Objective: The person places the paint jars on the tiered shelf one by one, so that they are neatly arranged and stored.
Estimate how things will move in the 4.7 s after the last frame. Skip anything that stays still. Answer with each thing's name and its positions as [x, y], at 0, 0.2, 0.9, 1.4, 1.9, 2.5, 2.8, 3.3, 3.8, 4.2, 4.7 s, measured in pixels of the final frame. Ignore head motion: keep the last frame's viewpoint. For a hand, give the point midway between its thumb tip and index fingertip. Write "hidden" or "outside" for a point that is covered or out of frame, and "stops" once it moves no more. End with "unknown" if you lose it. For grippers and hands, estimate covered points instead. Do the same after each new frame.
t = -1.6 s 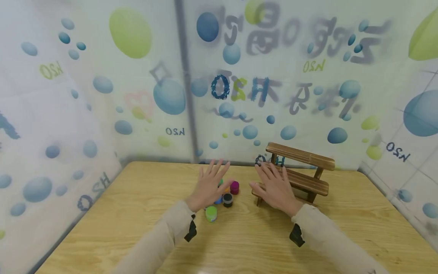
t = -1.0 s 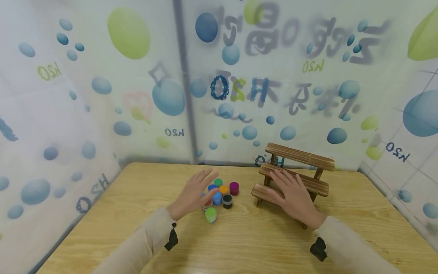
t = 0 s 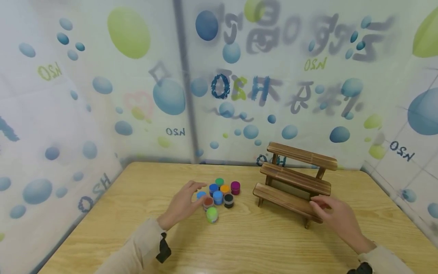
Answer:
light blue paint jar: [202, 196] [202, 196] [202, 196] [202, 196] [202, 196] [202, 197] [202, 197] [202, 198] [199, 195] [200, 189] [213, 184]
left hand: [203, 191] [199, 190] [195, 187] [197, 188] [199, 189] [200, 194] [201, 195] [200, 196] [198, 194] [200, 187] [213, 183]
right hand: [307, 202] [311, 205] [316, 207] stops

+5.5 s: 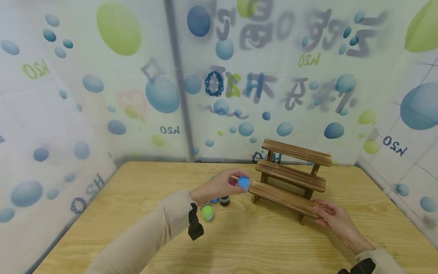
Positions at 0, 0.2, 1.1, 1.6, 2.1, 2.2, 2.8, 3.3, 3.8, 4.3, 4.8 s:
light blue paint jar: [244, 183] [250, 183] [302, 159] [311, 155] [315, 154] stops
left hand: [244, 184] [252, 183] [302, 160] [313, 153] [316, 153] [317, 152] [317, 152] [316, 151] [315, 149] [304, 146] [292, 163]

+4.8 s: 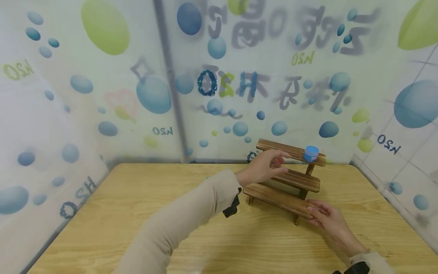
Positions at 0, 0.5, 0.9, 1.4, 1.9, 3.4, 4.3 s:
left hand: [286, 164] [258, 180] [235, 182] [216, 190] [202, 192] [196, 203] [195, 203]

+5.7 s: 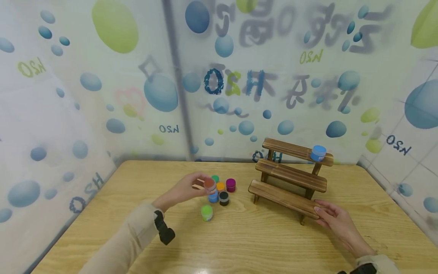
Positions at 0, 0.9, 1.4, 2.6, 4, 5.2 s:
reddish brown paint jar: [210, 185] [252, 187] [278, 165] [297, 146] stops
left hand: [208, 186] [251, 189] [275, 169] [296, 147] [290, 143] [259, 137]

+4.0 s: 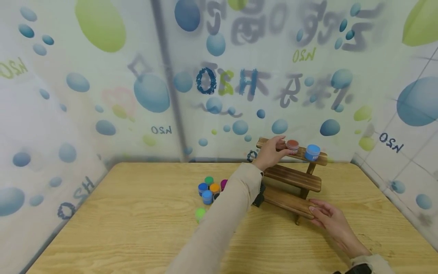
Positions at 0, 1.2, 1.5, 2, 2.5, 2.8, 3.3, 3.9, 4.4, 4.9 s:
left hand: [284, 143] [253, 137] [245, 157] [220, 171] [203, 194] [201, 207] [202, 215] [201, 216] [200, 216] [199, 213]

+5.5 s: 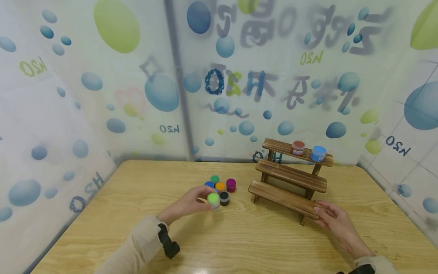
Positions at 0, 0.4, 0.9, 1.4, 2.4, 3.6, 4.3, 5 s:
lime green paint jar: [214, 200] [223, 195] [234, 184] [250, 170] [272, 142] stops
left hand: [213, 201] [222, 195] [233, 184] [250, 171] [271, 142] [272, 141] [271, 139] [266, 141]

